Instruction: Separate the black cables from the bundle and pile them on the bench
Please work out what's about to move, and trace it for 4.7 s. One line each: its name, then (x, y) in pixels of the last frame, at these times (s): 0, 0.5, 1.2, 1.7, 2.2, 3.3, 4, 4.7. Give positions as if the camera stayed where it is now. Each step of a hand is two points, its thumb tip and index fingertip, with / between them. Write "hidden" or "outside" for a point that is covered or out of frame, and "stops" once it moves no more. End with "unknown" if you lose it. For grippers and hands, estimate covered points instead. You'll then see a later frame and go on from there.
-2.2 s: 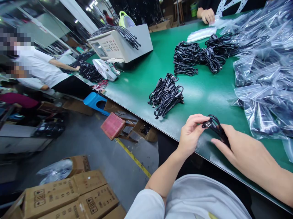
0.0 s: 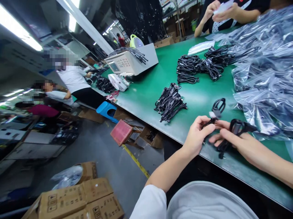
coiled black cable: (233, 134) (235, 136) (248, 126) (194, 86) (197, 83) stops
coiled black cable: (215, 114) (213, 130) (209, 123) (192, 122) (198, 128) (201, 123) (192, 117) (214, 127)
left hand: (214, 125)/(209, 122) (211, 125)/(205, 117) (206, 114)/(207, 114) (191, 113)/(196, 114) (198, 117)/(205, 124) (201, 116)/(207, 120) (191, 117)/(199, 114) (212, 135)/(221, 132)
right hand: (217, 130)/(215, 137) (214, 137)/(215, 139) (225, 123)/(227, 112) (189, 85)/(191, 84) (200, 117)/(200, 116) (213, 104)/(214, 106) (201, 136)/(206, 144) (204, 128)/(205, 109)

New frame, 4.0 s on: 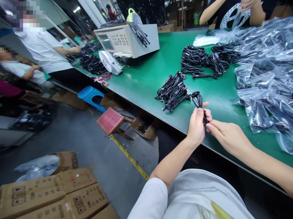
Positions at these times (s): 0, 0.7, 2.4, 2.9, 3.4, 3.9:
coiled black cable: (200, 107) (227, 116) (229, 179) (228, 174) (228, 167) (214, 134)
left hand: (201, 106)/(208, 104) (225, 123)/(228, 122) (207, 174)/(207, 172) (206, 175)/(212, 177) (205, 177)/(218, 180) (214, 132)/(220, 141)
right hand: (208, 125)/(210, 133) (220, 116)/(220, 98) unknown

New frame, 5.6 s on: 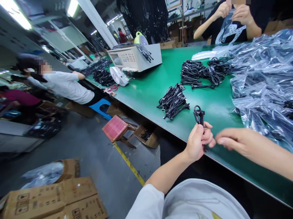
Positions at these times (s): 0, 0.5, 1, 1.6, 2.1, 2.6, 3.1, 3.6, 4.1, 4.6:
coiled black cable: (200, 123) (226, 136) (222, 137) (211, 122) (210, 128) (209, 129) (236, 117) (234, 119) (233, 118) (237, 118)
left hand: (202, 124)/(211, 127) (227, 133)/(228, 142) (221, 129)/(222, 147) (215, 123)/(215, 121) (214, 131)/(210, 120) (205, 125)/(212, 117) (223, 139)/(215, 128) (234, 150)/(220, 134) (219, 134)/(221, 133) (222, 137)/(223, 133)
right hand: (213, 140)/(214, 139) (229, 122)/(224, 118) (226, 123)/(218, 120) (210, 136)/(209, 120) (213, 136)/(216, 139) (216, 135)/(214, 136) (228, 114)/(225, 114) (225, 115)/(228, 118) (224, 118)/(230, 117) (224, 119)/(232, 117)

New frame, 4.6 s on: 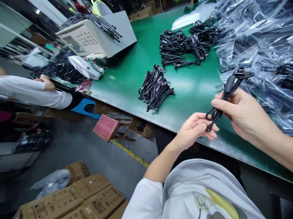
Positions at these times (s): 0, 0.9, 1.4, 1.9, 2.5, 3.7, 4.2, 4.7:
coiled black cable: (224, 99) (213, 107) (200, 117) (204, 120) (205, 123) (217, 184) (217, 183) (215, 149)
left hand: (207, 124)/(210, 118) (213, 126)/(211, 124) (200, 128)/(199, 132) (200, 131)/(202, 137) (201, 133)/(197, 132) (194, 192)/(213, 198) (196, 190)/(214, 192) (204, 157)/(202, 159)
right hand: (208, 103)/(219, 98) (199, 115)/(206, 112) (207, 107)/(205, 95) (213, 106)/(216, 104) (221, 106)/(217, 104) (232, 173)/(257, 201) unknown

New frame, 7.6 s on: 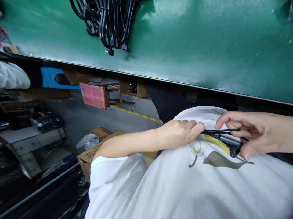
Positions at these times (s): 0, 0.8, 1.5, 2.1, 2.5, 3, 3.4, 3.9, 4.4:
coiled black cable: (222, 136) (215, 134) (214, 119) (209, 118) (212, 107) (216, 88) (216, 91) (208, 31) outside
left hand: (195, 131)/(195, 131) (188, 133)/(195, 131) (199, 123)/(209, 126) (202, 119)/(203, 129) (205, 110)/(201, 120) (209, 94)/(204, 109) (213, 95)/(208, 111) (210, 34)/(203, 78) unknown
right hand: (227, 147)/(216, 131) (233, 152)/(221, 135) (224, 110)/(218, 111) (223, 113)/(210, 108) (224, 98)/(212, 94) (240, 79)/(222, 45) (247, 70)/(225, 52) unknown

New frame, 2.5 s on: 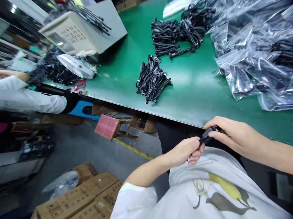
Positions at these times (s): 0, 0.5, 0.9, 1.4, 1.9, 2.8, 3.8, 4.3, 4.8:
coiled black cable: (205, 138) (205, 127) (205, 128) (197, 104) (202, 96) (205, 93) (207, 111) stops
left hand: (201, 139)/(201, 150) (201, 129)/(201, 140) (203, 130)/(204, 142) (197, 107)/(198, 121) (193, 89)/(200, 76) (202, 89)/(209, 80) (203, 108)/(203, 103) (203, 104)/(198, 103) (204, 106)/(192, 106)
right hand: (209, 132)/(204, 130) (215, 124)/(203, 110) (216, 120)/(205, 112) (212, 98)/(208, 87) (199, 101)/(198, 96) (206, 99)/(202, 93) (203, 116)/(204, 109) (202, 115)/(195, 98) (204, 112)/(195, 103)

